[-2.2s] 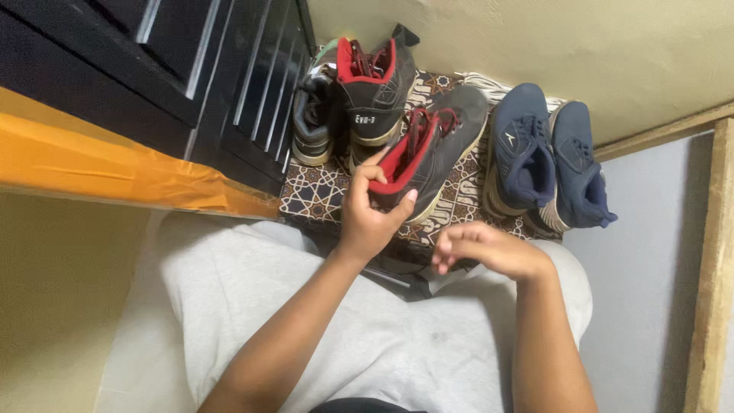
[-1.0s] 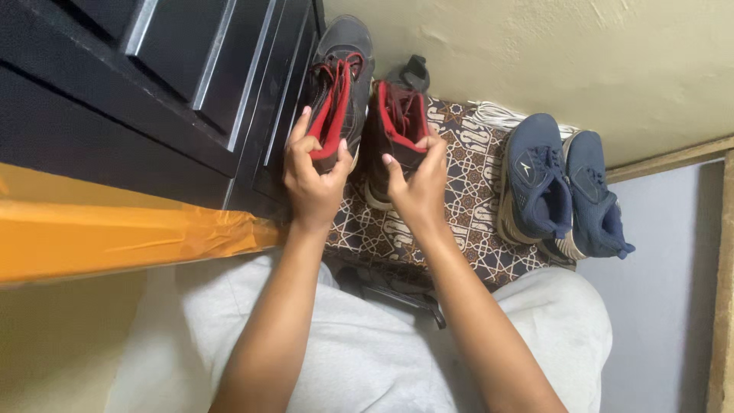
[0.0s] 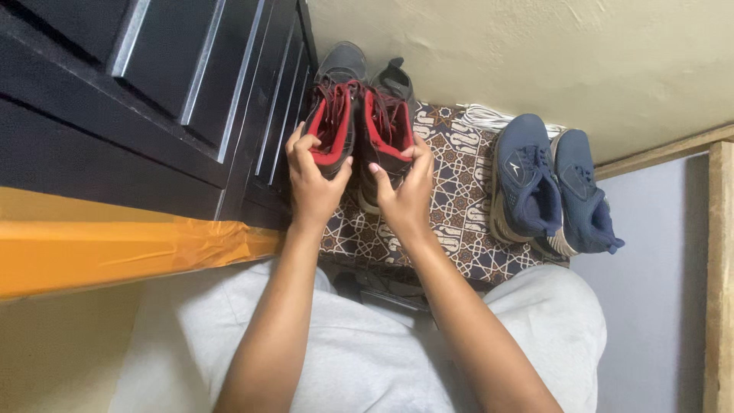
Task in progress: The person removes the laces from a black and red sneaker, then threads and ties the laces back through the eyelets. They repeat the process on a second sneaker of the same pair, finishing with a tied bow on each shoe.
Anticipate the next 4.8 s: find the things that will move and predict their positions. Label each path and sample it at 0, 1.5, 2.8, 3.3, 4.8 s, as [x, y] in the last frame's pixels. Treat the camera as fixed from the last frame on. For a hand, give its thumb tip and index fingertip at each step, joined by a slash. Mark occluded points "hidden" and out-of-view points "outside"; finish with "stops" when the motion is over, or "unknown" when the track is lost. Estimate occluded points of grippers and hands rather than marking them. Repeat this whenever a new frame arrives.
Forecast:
navy blue sneaker: [525, 178] [525, 178] [474, 227] [449, 256] [441, 211]
left hand: [348, 159]/[317, 140] [424, 212]/[421, 188] [447, 214]/[455, 197] [443, 244]/[458, 239] [443, 211]/[428, 186]
right hand: [373, 165]/[404, 151] [561, 227]/[577, 217] [496, 219]/[508, 214] [442, 276]/[446, 227] [457, 209]/[471, 191]

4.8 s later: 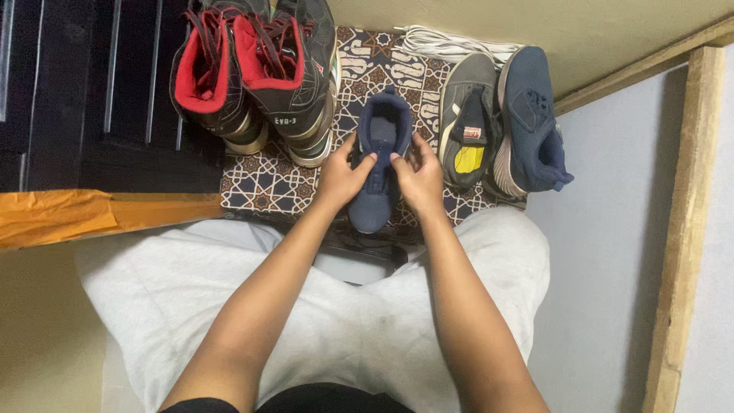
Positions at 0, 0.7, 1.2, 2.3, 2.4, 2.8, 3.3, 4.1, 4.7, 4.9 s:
white shoelace: hidden hidden [414, 48] [425, 23] [430, 16] [436, 127] [417, 164] [415, 188] [429, 228] [412, 227]
left hand: [374, 158]/[360, 131] [389, 116]/[384, 92] [387, 47]/[388, 43] [421, 14]/[412, 13] [427, 8]/[419, 4] [427, 124]/[433, 115] [403, 185]/[405, 170] [386, 199]/[390, 187] [424, 231]/[428, 234] [394, 222]/[394, 221]
right hand: [392, 155]/[414, 133] [426, 124]/[433, 110] [431, 117]/[429, 107] [428, 120]/[426, 111] [429, 120]/[426, 112] [458, 110]/[423, 113] [443, 156]/[428, 137] [455, 165]/[454, 148] [441, 175]/[445, 154] [437, 179]/[444, 156]

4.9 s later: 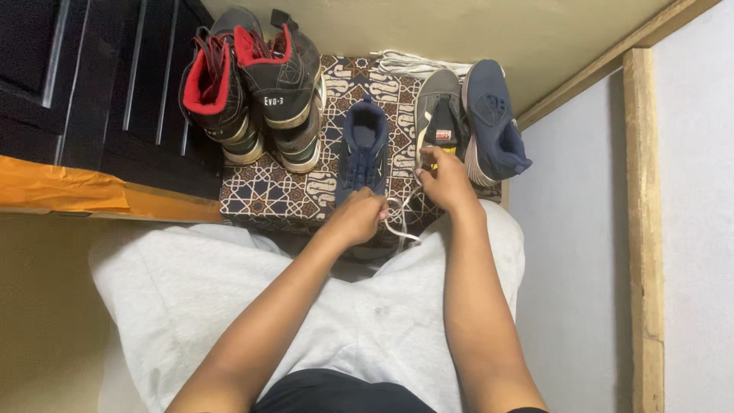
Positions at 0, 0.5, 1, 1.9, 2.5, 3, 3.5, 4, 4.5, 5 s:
white shoelace: [401, 216] [376, 199] [384, 206] [386, 198] stops
left hand: [385, 211]/[384, 211] [372, 184]/[369, 169] [364, 192]/[366, 181] [381, 190]/[376, 178] [384, 185]/[382, 181] stops
right hand: [419, 170]/[424, 149] [378, 192]/[378, 189] [387, 202]/[386, 201] [389, 201]/[390, 198] [385, 198]/[388, 196] [389, 195]/[389, 197] [389, 193]/[390, 195] [389, 193]/[391, 195] [389, 192]/[395, 189] [388, 194]/[406, 178]

